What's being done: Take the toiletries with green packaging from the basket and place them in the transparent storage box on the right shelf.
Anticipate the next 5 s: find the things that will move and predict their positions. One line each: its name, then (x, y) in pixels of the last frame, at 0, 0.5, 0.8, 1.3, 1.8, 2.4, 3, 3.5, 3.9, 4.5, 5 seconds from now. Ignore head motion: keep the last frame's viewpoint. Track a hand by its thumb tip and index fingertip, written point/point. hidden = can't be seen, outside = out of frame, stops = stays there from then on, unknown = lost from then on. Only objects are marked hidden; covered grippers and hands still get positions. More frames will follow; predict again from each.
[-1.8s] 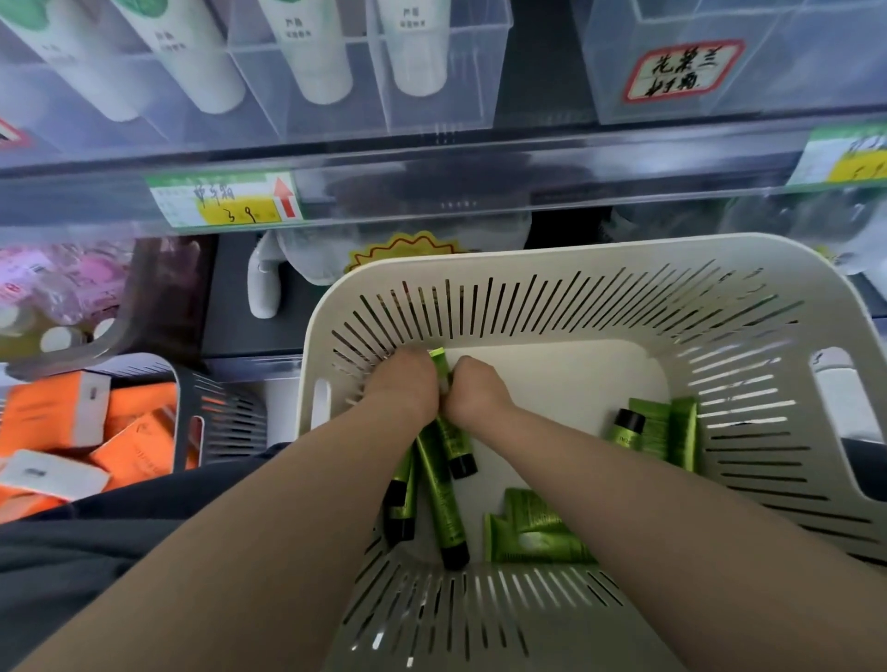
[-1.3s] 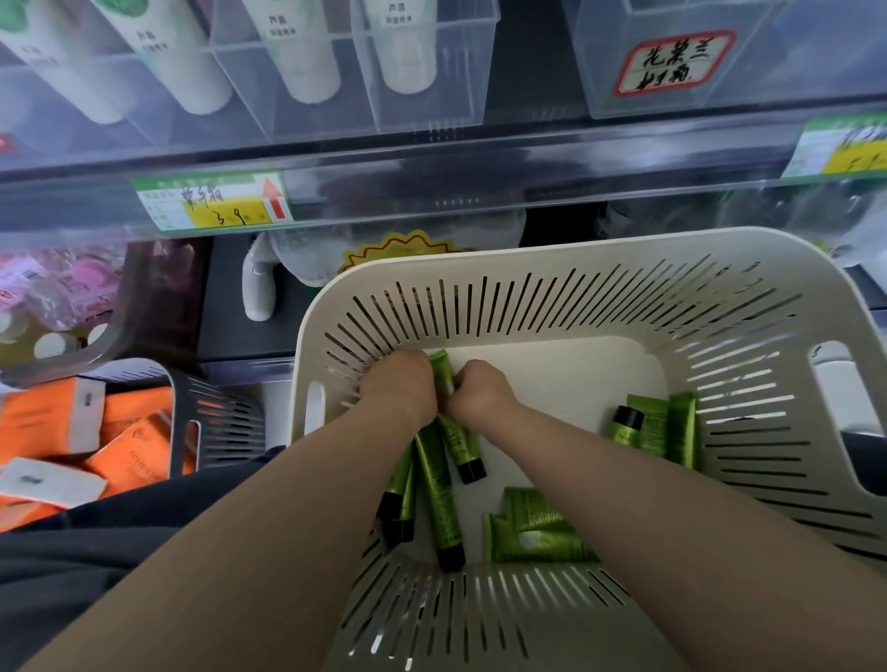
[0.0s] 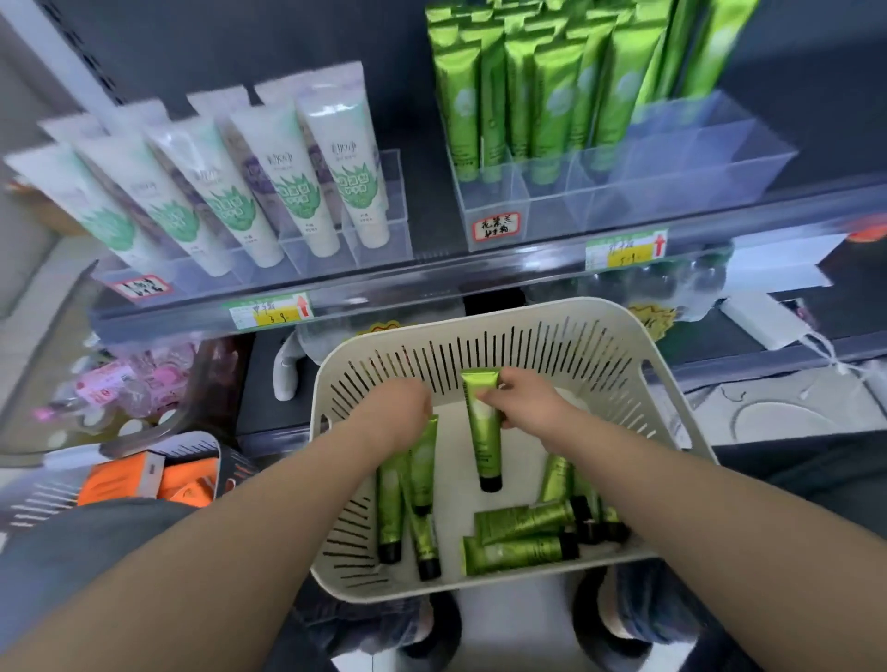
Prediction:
green tube with black cap: (485, 427) (569, 360) (648, 285) (784, 106) outside (711, 42) (679, 86) (689, 78) (672, 96) stops
green tube with black cap: (423, 464) (505, 374) (580, 295) (693, 131) (691, 35) (646, 59) (632, 104) (641, 92) stops
left hand: (421, 405)/(426, 410) (502, 313)/(522, 317) (591, 203)/(607, 209) outside outside outside outside outside outside (648, 57)/outside (546, 262)/(546, 185)
right hand: (474, 387)/(479, 395) (578, 311)/(571, 313) (661, 229)/(668, 228) (809, 44)/(809, 33) outside (726, 1)/outside (693, 45)/(686, 34) (701, 12)/outside (700, 2)/outside (694, 50)/outside (598, 236)/(604, 124)

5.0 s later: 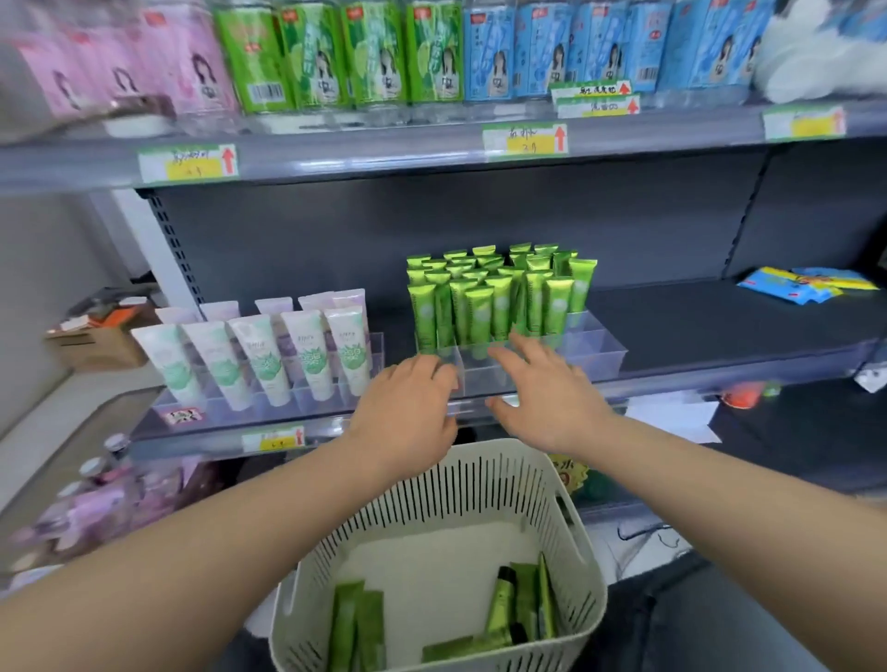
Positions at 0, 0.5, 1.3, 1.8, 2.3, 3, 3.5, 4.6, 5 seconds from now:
green tube with black cap: (370, 630) (370, 630) (370, 630) (369, 637) (370, 669) outside (358, 668) (397, 596) (435, 556)
green tube with black cap: (474, 646) (474, 646) (474, 646) (474, 646) (439, 662) (432, 650) (436, 635) (474, 563) (495, 524)
left hand: (456, 408)/(458, 367) (410, 515)/(412, 464) (374, 584)/(373, 549) (374, 596)/(371, 603) (386, 600)/(385, 596) (382, 598)/(387, 592) (366, 600)/(368, 601) (392, 550)/(399, 553) (423, 503)/(429, 506)
right hand: (484, 395)/(487, 339) (460, 515)/(461, 454) (456, 604)/(450, 549) (458, 653)/(445, 621) (450, 664)/(438, 640) (441, 656)/(447, 651) (448, 628)/(446, 634) (467, 540)/(461, 529) (493, 494)/(484, 472)

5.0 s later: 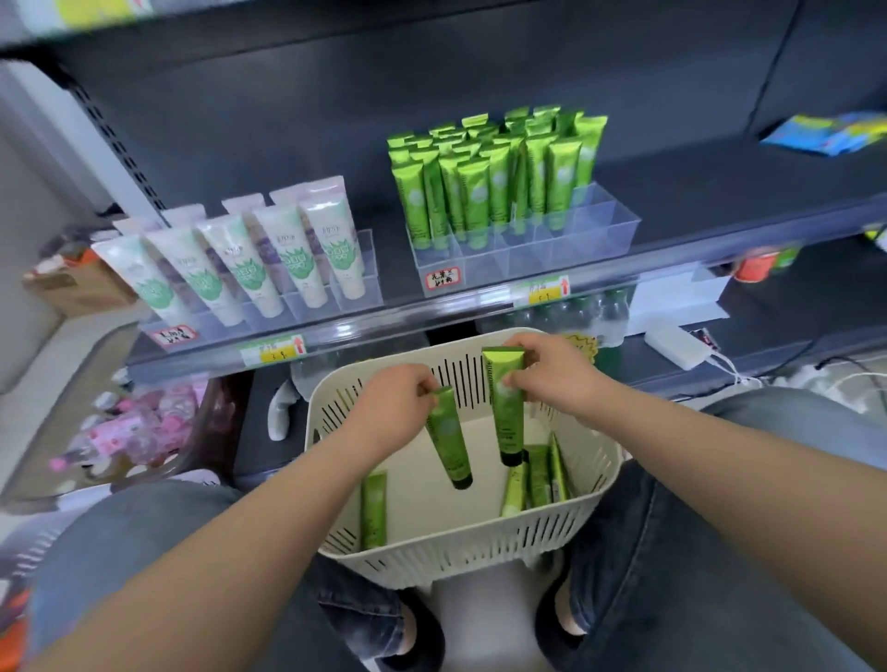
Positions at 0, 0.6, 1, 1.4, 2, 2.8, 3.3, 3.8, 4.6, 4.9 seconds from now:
green tube with black cap: (449, 436) (510, 333) (571, 227) (619, 133) (609, 105) (587, 161) (578, 166) stops
green tube with black cap: (507, 405) (567, 312) (631, 219) (659, 143) (633, 115) (604, 171) stops
left hand: (433, 392)/(439, 394) (493, 290)/(500, 296) (553, 192)/(558, 196) (592, 101)/(595, 106) (589, 83)/(595, 86) (579, 130)/(583, 135) (582, 130)/(581, 110) (558, 140)/(558, 93) (491, 217)/(488, 140) (453, 284)/(445, 211)
right hand: (503, 377)/(493, 356) (566, 273)/(563, 260) (632, 190)/(633, 172) (667, 119)/(671, 99) (641, 96)/(643, 79) (607, 156)/(606, 143) (609, 131)/(606, 122) (577, 129)/(590, 90) (504, 213)/(514, 143) (479, 286)/(487, 214)

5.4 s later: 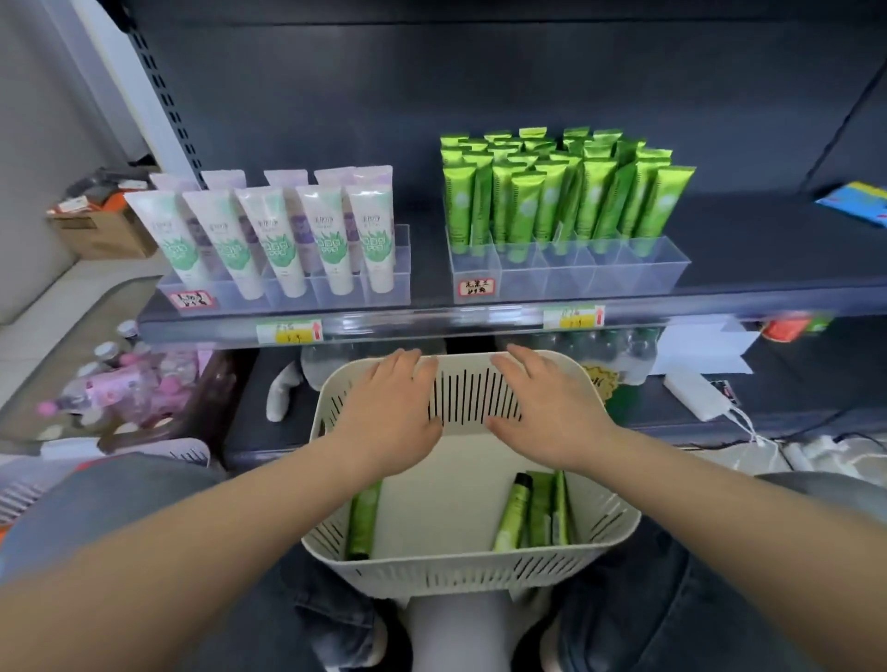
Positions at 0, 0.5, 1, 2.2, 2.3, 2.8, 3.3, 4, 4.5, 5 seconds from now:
green tube with black cap: (363, 520) (363, 520) (363, 520) (365, 524) (364, 523) (370, 520) (426, 463) (494, 378) (513, 240) (490, 196)
green tube with black cap: hidden (473, 567) (473, 567) (466, 564) (469, 558) (485, 539) (502, 480) (555, 375) (577, 246) (544, 195)
left hand: (443, 412)/(437, 350) (409, 451)/(403, 413) (392, 473)/(385, 451) (369, 469)/(376, 459) (366, 474)/(373, 461) (366, 477)/(375, 469) (415, 426)/(431, 419) (453, 324)/(486, 316) (479, 188)/(505, 183) (464, 145)/(487, 138)
right hand: (480, 415)/(489, 346) (476, 479)/(471, 425) (445, 533)/(433, 497) (439, 542)/(428, 543) (446, 532)/(429, 534) (465, 509)/(452, 511) (498, 448)/(495, 448) (557, 330)/(562, 331) (590, 204)/(598, 199) (563, 157)/(568, 153)

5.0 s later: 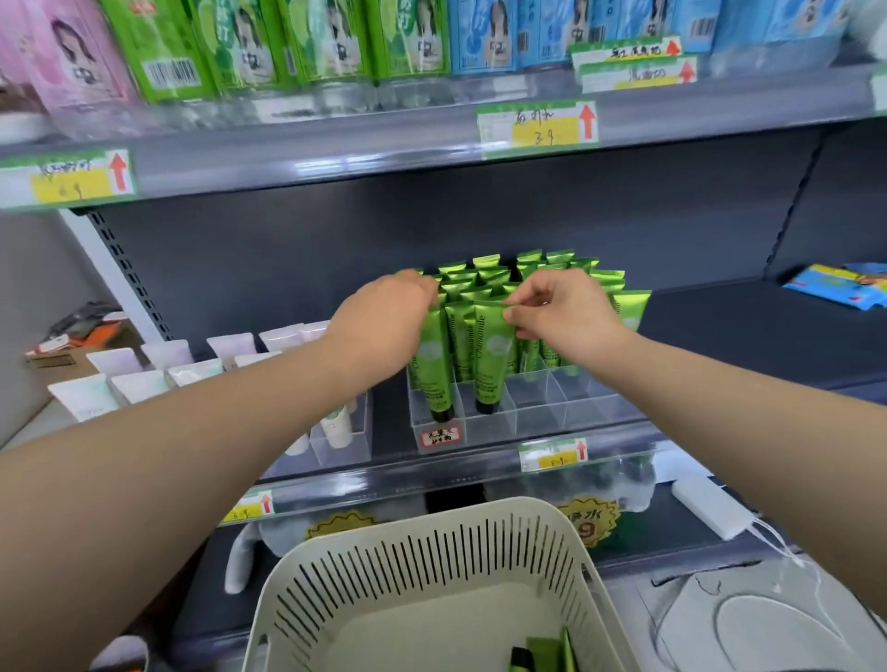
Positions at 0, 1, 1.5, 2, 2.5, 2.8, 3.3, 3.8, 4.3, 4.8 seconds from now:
green tube with black cap: (432, 363) (421, 377) stops
green tube with black cap: (491, 356) (470, 371) stops
left hand: (403, 307)/(427, 296) (406, 327)/(419, 322) (400, 329)/(413, 319) (408, 327)/(414, 304) (406, 380)/(411, 306) (401, 454)/(399, 357) (409, 594)/(404, 499) (456, 671)/(453, 601) outside outside
right hand: (507, 311)/(509, 312) (477, 337)/(475, 334) (484, 324)/(474, 314) (468, 340)/(462, 289) (446, 393)/(446, 299) (422, 482)/(418, 365) (449, 631)/(443, 508) outside/(492, 577) (542, 664)/(533, 631) (533, 645)/(537, 649)

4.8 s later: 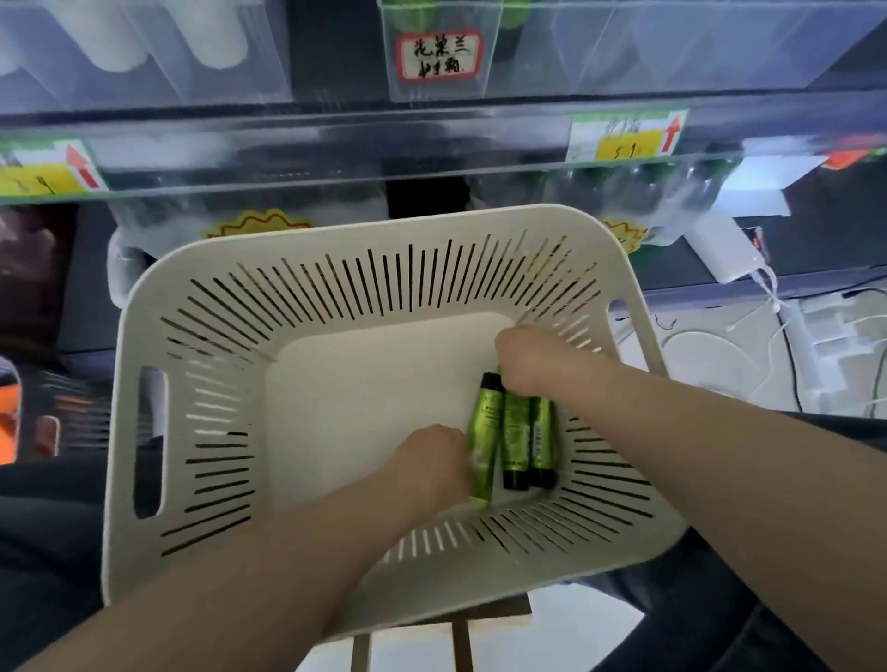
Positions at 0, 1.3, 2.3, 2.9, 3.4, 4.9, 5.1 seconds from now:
green tube with black cap: (484, 438) (455, 421) (436, 387) (403, 391) (508, 309) outside outside
green tube with black cap: (517, 435) (517, 441) (513, 441) (504, 416) (638, 345) outside outside
left hand: (466, 471)/(451, 468) (424, 467)/(413, 471) (388, 395)/(392, 391) (372, 335)/(381, 335) (511, 172)/(516, 184) outside outside
right hand: (513, 374)/(519, 378) (493, 378)/(504, 363) (505, 373)/(506, 372) (519, 347)/(502, 348) (704, 218)/(641, 215) outside outside

